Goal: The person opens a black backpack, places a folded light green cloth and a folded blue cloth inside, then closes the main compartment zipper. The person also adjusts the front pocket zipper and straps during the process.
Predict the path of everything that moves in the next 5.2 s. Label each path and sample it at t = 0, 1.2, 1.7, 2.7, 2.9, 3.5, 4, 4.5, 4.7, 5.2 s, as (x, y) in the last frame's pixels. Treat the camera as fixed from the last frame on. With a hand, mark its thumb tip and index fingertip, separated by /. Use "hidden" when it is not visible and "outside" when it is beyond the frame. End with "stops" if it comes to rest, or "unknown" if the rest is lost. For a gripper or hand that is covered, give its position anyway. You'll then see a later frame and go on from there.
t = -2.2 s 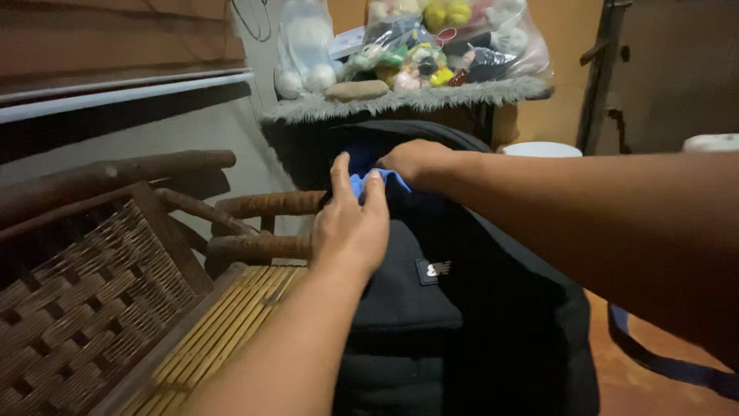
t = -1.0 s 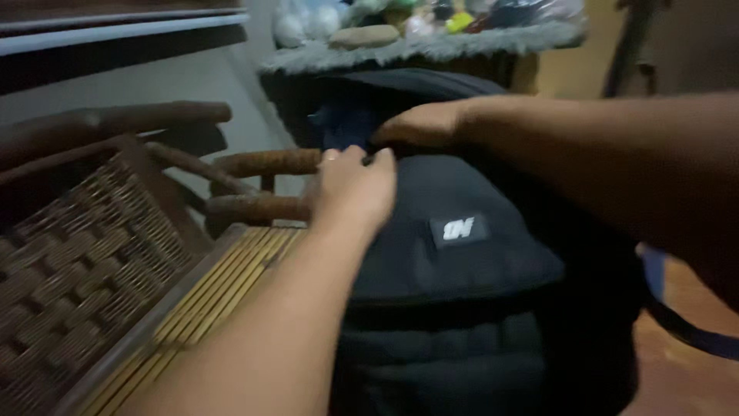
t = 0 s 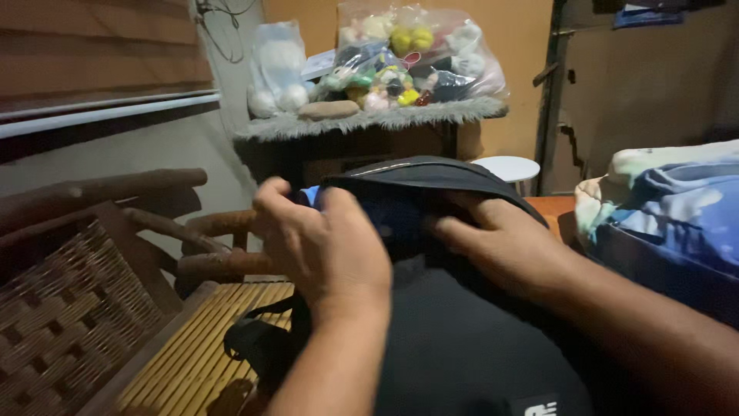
black backpack: (462, 300) (447, 305) (449, 304) (481, 309) (478, 302) (489, 307) (485, 303) stops
folded blue cloth: (369, 214) hidden hidden hidden hidden (334, 270) stops
left hand: (325, 179)/(277, 173) (361, 250)/(351, 193) (353, 252)/(385, 188) (393, 234)/(391, 220) (386, 232)/(386, 221) (448, 181)/(468, 172) (464, 201)/(456, 220) (461, 200)/(453, 219) (462, 206)/(450, 222) (461, 211)/(449, 222)
right hand: (440, 227)/(434, 220) (447, 227)/(448, 167) (477, 233)/(446, 210) (564, 216)/(564, 226) (542, 191)/(548, 197) (563, 200)/(558, 218) (611, 211)/(575, 188) (567, 189)/(569, 162) (526, 175)/(539, 160) (492, 158)/(493, 153)

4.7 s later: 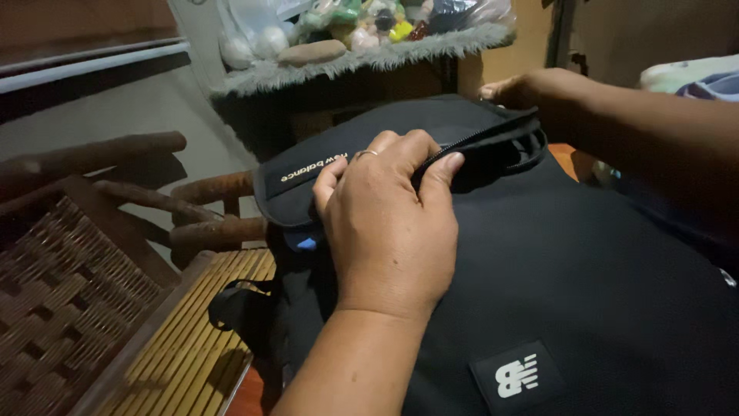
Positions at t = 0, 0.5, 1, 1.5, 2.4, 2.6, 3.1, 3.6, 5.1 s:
black backpack: (479, 260) (482, 255) (486, 256) (490, 252) (497, 259) (505, 257) (501, 255) (505, 257) (517, 256)
left hand: (457, 153)/(443, 173) (456, 159)/(443, 174) (464, 176)/(442, 175) (466, 174)/(446, 175) (457, 155)/(443, 184) (363, 125)/(311, 113) (357, 160)/(278, 155) (451, 146)/(385, 101) (484, 138)/(438, 103)
right hand: (529, 117)/(542, 99) (490, 100)/(491, 95) (506, 123)/(500, 109) (505, 144)/(492, 137) (598, 144)/(594, 135) (581, 144)/(581, 135) (518, 143)/(509, 124) (474, 94)/(475, 89) (501, 126)/(498, 126)

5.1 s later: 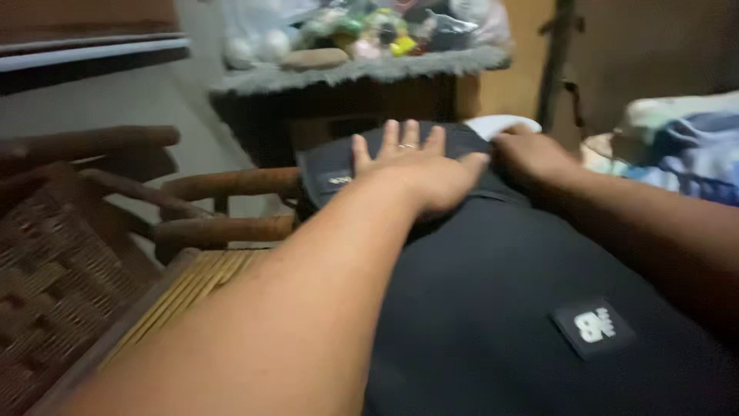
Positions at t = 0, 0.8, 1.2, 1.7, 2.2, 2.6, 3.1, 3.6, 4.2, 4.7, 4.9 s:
black backpack: (502, 272) (486, 281) (489, 284) (494, 281) (490, 275) (485, 273) (487, 273) (489, 274) (496, 275) stops
left hand: (478, 157)/(435, 122) (445, 164)/(396, 115) (461, 177)/(427, 123) (478, 179)/(441, 140) (464, 178)/(436, 142) (462, 176)/(434, 141) (482, 187)/(429, 141) (480, 191)/(432, 149) (478, 194)/(431, 148) (473, 186)/(432, 144) (468, 184)/(439, 142)
right hand: (491, 147)/(487, 146) (510, 108)/(504, 77) (484, 195)/(468, 121) (539, 112)/(525, 119) (510, 136)/(507, 144) (510, 138)/(510, 136) (518, 147)/(514, 135) (530, 158)/(526, 144) (558, 188)/(574, 188) (540, 184)/(559, 178) (548, 188)/(573, 197)

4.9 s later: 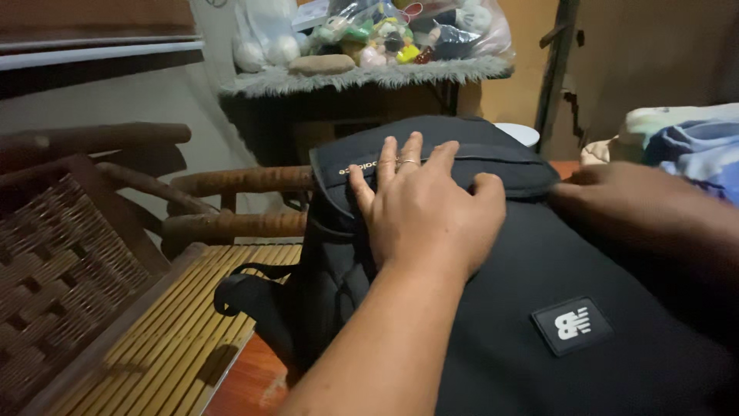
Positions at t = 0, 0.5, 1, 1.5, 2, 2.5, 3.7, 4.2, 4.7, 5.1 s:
black backpack: (497, 272) (484, 271) (481, 272) (444, 266) (449, 271) (447, 272) (443, 274) (444, 278) (452, 278) (450, 277)
left hand: (471, 183)/(446, 144) (356, 160)/(322, 167) (343, 189)/(320, 208) (400, 238)/(386, 271) (408, 211)/(359, 124) (446, 177)/(421, 109) (410, 190)/(434, 152) (411, 198)/(439, 139) (431, 223)/(429, 145) (408, 201)/(408, 170)
right hand: (546, 192)/(570, 202) (541, 191)/(540, 180) (542, 205)/(537, 203) (464, 165)/(458, 160) (467, 169)/(464, 166) (471, 145)/(467, 145) (474, 164)/(487, 156) (451, 171)/(465, 162) (470, 157)/(480, 163) (467, 161)/(474, 149)

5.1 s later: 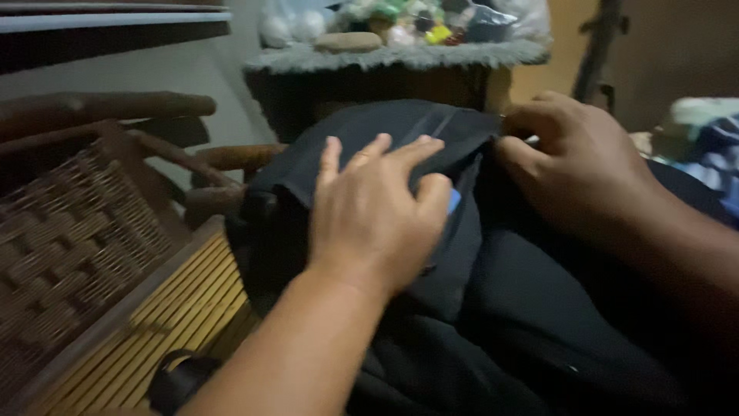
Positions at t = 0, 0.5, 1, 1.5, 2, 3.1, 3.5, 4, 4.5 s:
black backpack: (468, 260) (460, 256) (464, 255) (473, 260) (432, 254) (436, 252) stops
left hand: (429, 177)/(431, 147) (417, 183)/(425, 156) (421, 217)/(426, 145) (363, 194)/(383, 152) (421, 200)/(416, 180) (440, 205)/(445, 147) (443, 215)/(449, 150) (460, 203)/(447, 157) (458, 216)/(480, 114)
right hand: (494, 141)/(503, 129) (467, 183)/(477, 181) (449, 198)/(464, 190) (471, 177)/(473, 166) (472, 157)/(473, 136) (488, 118)/(485, 125) (454, 97)/(463, 102) (457, 119)/(458, 117) (461, 121)/(459, 119)

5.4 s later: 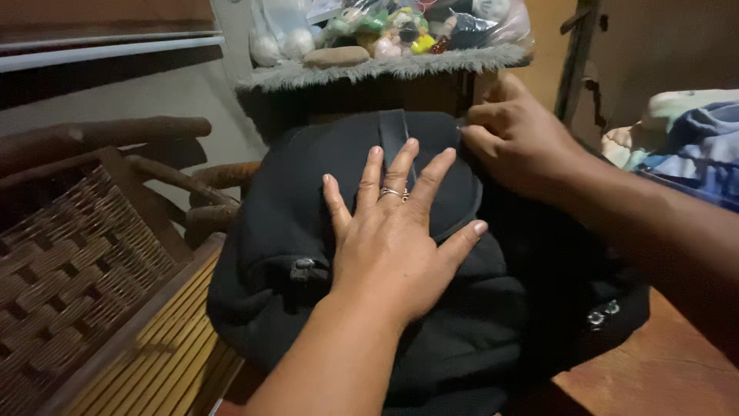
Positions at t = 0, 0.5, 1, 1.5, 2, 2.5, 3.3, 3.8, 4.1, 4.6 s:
black backpack: (427, 254) (428, 258) (426, 262) (425, 259) (427, 256) (432, 254) (430, 249) (429, 250) (432, 252) (443, 256)
left hand: (482, 228)/(451, 145) (472, 248)/(439, 148) (464, 244)/(438, 148) (438, 241)/(439, 203) (463, 224)/(456, 174) (453, 229)/(457, 185) (459, 235)/(450, 183) (454, 249)/(448, 187) (451, 249)/(445, 182) (447, 259)/(450, 184)
right hand: (466, 133)/(468, 132) (485, 190)/(503, 205) (480, 219)/(501, 229) (502, 214)/(508, 218) (498, 190)/(509, 185) (464, 120)/(466, 117) (454, 116)/(444, 107) (453, 106)/(449, 97) (462, 130)/(480, 129) (477, 200)/(503, 204)

